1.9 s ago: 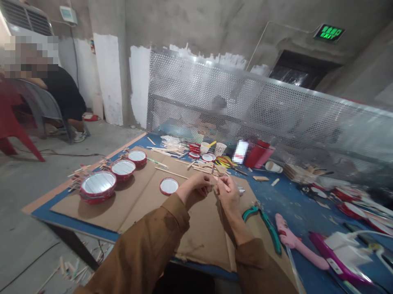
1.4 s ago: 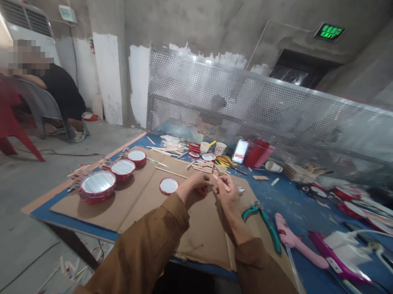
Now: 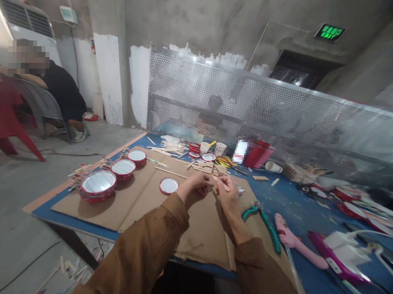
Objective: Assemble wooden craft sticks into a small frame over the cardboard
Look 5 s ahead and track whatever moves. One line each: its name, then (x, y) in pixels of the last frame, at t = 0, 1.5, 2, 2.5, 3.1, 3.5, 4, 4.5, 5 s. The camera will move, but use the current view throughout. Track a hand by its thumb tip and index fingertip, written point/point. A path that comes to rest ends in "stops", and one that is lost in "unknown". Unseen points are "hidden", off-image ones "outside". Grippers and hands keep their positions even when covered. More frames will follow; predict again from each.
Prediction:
right hand: (217, 178)/(217, 182) (225, 176)/(226, 179) (227, 173)/(224, 181) (219, 175)/(218, 181) stops

